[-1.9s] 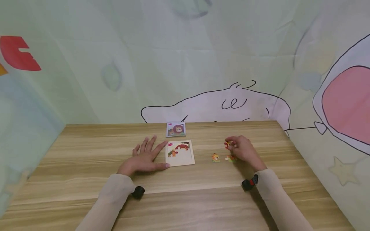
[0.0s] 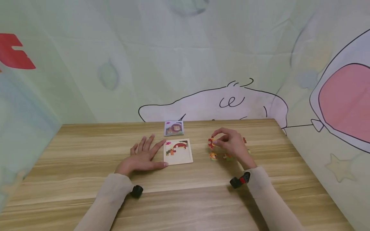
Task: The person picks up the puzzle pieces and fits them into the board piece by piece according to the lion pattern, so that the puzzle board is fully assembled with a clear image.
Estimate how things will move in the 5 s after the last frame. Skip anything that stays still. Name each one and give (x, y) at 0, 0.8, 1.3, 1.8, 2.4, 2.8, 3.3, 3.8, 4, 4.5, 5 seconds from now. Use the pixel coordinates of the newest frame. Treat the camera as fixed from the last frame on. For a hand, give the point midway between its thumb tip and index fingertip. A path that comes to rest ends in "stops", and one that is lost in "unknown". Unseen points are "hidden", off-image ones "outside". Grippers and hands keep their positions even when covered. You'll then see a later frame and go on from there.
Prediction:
red mane and half-face puzzle piece: (211, 143) (197, 144) (186, 146) (179, 150) stops
right hand: (205, 139) (191, 140) (181, 142) (174, 146) (172, 147) (172, 147) (172, 147) (174, 144) (179, 142) (198, 139) (216, 136)

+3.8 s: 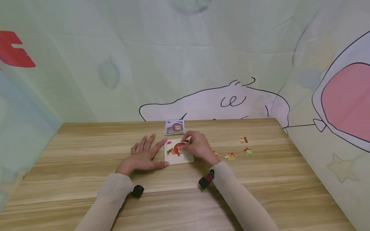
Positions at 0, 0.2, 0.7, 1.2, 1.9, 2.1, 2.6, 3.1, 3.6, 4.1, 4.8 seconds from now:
yellow lion face puzzle piece with red edge: (243, 139) (243, 139) (243, 139) (243, 139) (243, 138) (244, 139) (243, 139) (243, 139) (239, 136) (230, 135) (217, 137)
right hand: (175, 144) (180, 141) (199, 138) (217, 135) (233, 136) (235, 137) (237, 138) (238, 139) (234, 135) (224, 133) (211, 136)

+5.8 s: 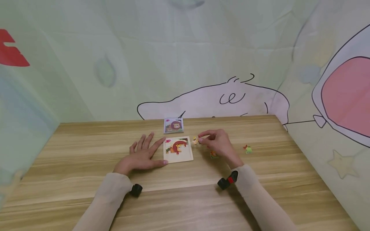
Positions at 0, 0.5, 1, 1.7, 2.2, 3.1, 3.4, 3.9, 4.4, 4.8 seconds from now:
yellow lion face puzzle piece with red edge: (197, 141) (189, 145) (185, 147) stops
right hand: (191, 138) (185, 141) (180, 144) (179, 145) (180, 145) (191, 137) (201, 140) (206, 151) (206, 151) (203, 145)

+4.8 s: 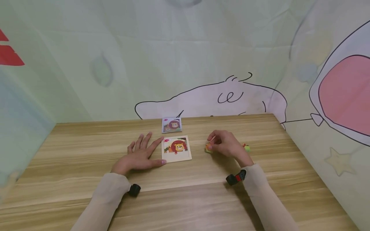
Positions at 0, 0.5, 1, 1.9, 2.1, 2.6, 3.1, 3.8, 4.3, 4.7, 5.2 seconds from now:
orange lion cub puzzle piece: (209, 148) (199, 142) (186, 141) (171, 148) (169, 151) (168, 154) stops
right hand: (201, 144) (192, 139) (179, 138) (165, 145) (163, 147) (162, 151) (162, 151) (163, 150) (166, 146) (178, 143) (198, 141)

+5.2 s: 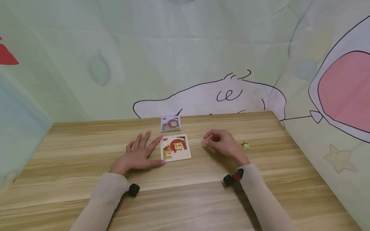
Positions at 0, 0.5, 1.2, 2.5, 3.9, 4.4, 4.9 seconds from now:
orange, red and green puzzle piece: hidden hidden (227, 149) (217, 140) (190, 138) (183, 144) (178, 150)
right hand: (197, 140) (211, 142) (218, 151) (208, 137) (185, 138) (179, 141) (174, 147)

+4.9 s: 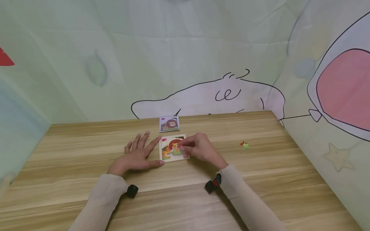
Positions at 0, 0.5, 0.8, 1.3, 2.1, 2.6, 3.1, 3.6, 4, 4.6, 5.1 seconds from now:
right hand: (173, 147) (170, 151) (170, 152) (169, 152) (169, 152) (170, 153) (168, 152) (168, 151) (172, 144) (192, 133) (209, 129)

